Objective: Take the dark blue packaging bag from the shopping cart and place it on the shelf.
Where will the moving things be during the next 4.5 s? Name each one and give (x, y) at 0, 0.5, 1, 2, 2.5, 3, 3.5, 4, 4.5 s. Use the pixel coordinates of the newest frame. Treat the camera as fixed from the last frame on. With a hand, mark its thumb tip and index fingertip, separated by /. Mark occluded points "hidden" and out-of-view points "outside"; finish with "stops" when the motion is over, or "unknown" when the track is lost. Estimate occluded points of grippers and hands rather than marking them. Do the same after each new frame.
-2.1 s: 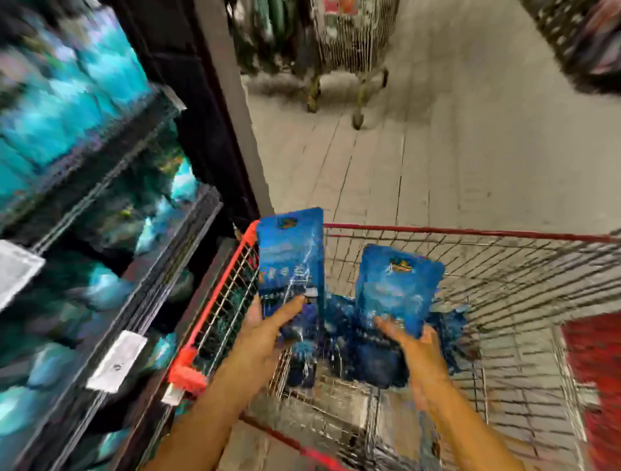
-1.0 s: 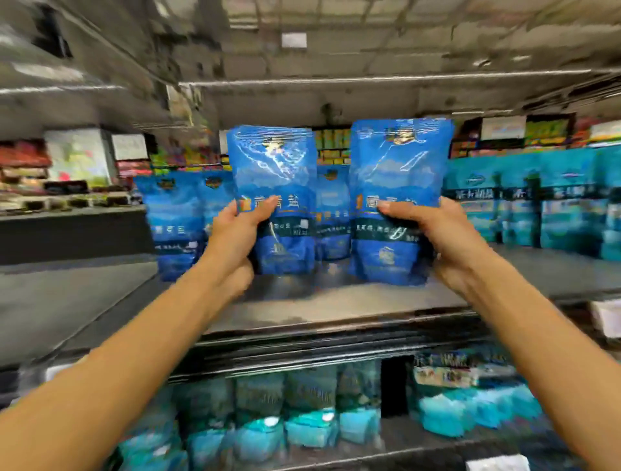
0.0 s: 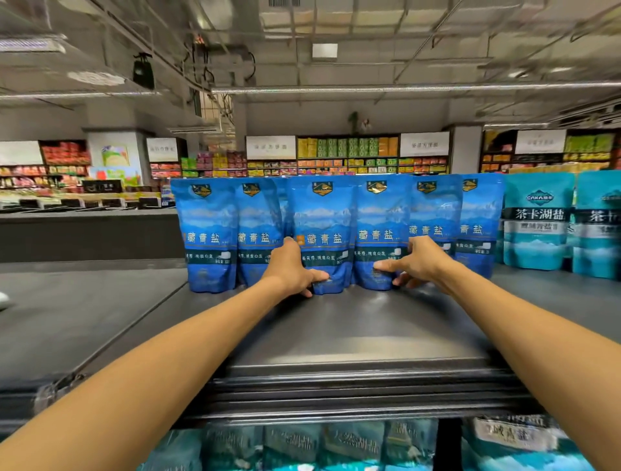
left hand: (327, 274)/(301, 256) (323, 267)/(278, 249) (499, 299)/(493, 306) unknown
right hand: (371, 268)/(399, 257) (379, 267)/(411, 271) (571, 322)/(561, 334) unknown

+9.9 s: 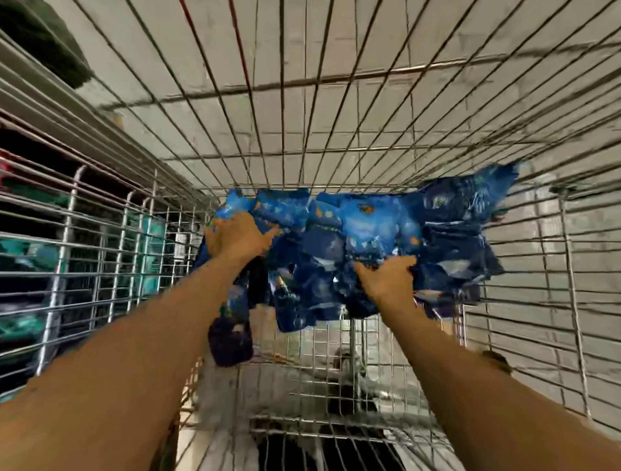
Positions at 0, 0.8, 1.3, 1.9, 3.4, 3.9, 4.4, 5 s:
dark blue salt bag: (275, 225) (257, 242) hidden hidden hidden hidden hidden hidden
dark blue salt bag: (374, 243) (382, 273) hidden hidden hidden hidden hidden hidden
left hand: (280, 228)/(252, 235) (282, 260)/(259, 247) unknown
right hand: (352, 259)/(395, 261) (366, 326)/(382, 282) unknown

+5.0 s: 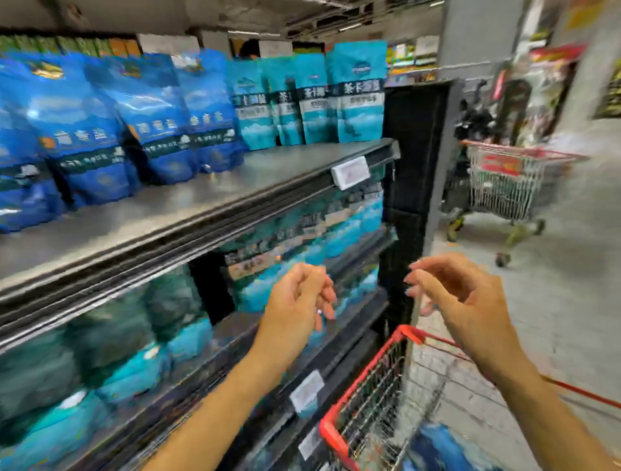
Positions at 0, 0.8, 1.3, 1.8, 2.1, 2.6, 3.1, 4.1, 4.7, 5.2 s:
dark blue salt bag: hidden outside outside outside outside outside (502, 401) (38, 201) outside outside
dark blue salt bag: hidden hidden outside outside outside outside outside (245, 218) (107, 129) (85, 135)
left hand: (319, 273)/(326, 290) (477, 467)/outside outside outside outside outside (514, 407)/(484, 397) (56, 196)/(72, 185) outside (26, 208)/outside
right hand: (413, 275)/(411, 273) outside outside outside outside outside outside (237, 209)/(230, 197) (82, 120)/(94, 107) (121, 184)/(138, 163)

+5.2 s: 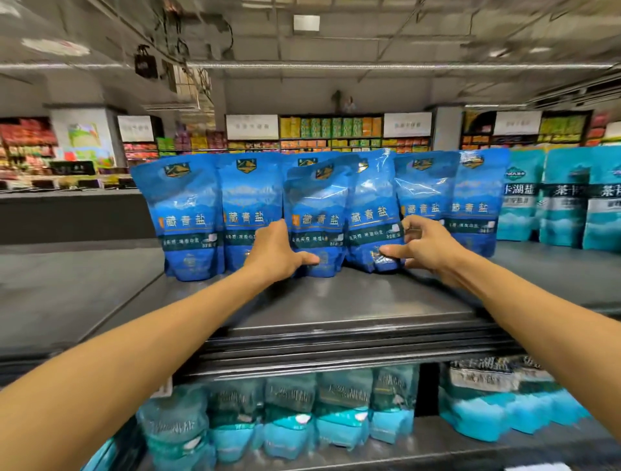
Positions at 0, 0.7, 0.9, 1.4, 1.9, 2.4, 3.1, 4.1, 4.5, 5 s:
dark blue salt bag: (372, 211) (401, 213) (404, 209) (412, 201) (392, 205) (375, 209) (376, 209) hidden hidden hidden
left hand: (321, 254)/(291, 239) (325, 254)/(322, 237) (377, 273)/(368, 236) (378, 251)/(384, 208) (364, 267)/(365, 235) (334, 239)/(320, 242) (331, 256)/(300, 256) outside outside outside
right hand: (381, 252)/(402, 240) (405, 251)/(426, 244) (403, 245)/(420, 234) (414, 238)/(420, 229) (399, 249)/(429, 232) (378, 251)/(398, 239) (382, 250)/(394, 240) outside unknown

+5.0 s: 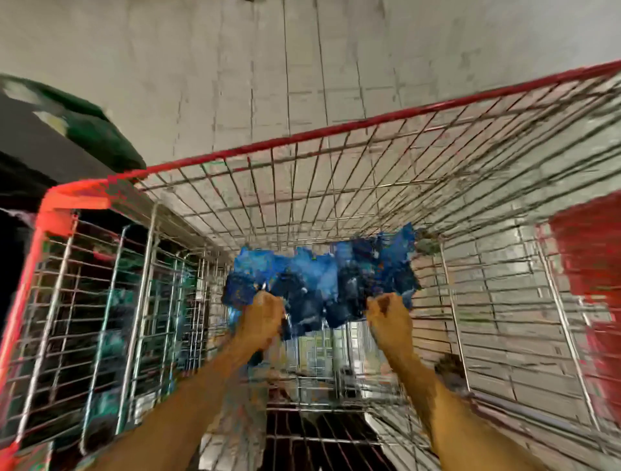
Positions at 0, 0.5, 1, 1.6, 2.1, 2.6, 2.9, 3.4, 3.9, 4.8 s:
dark blue salt bag: hidden (289, 290) (290, 291) (246, 284) hidden hidden hidden hidden hidden hidden
dark blue salt bag: (388, 253) (382, 252) (369, 256) (378, 281) hidden hidden hidden hidden hidden hidden
left hand: (276, 302)/(278, 311) (301, 286)/(276, 282) (302, 292)/(295, 288) (251, 303)/(233, 277) unknown
right hand: (371, 298)/(374, 308) (377, 240)/(383, 252) (355, 256)/(362, 261) (358, 307)/(388, 269) unknown

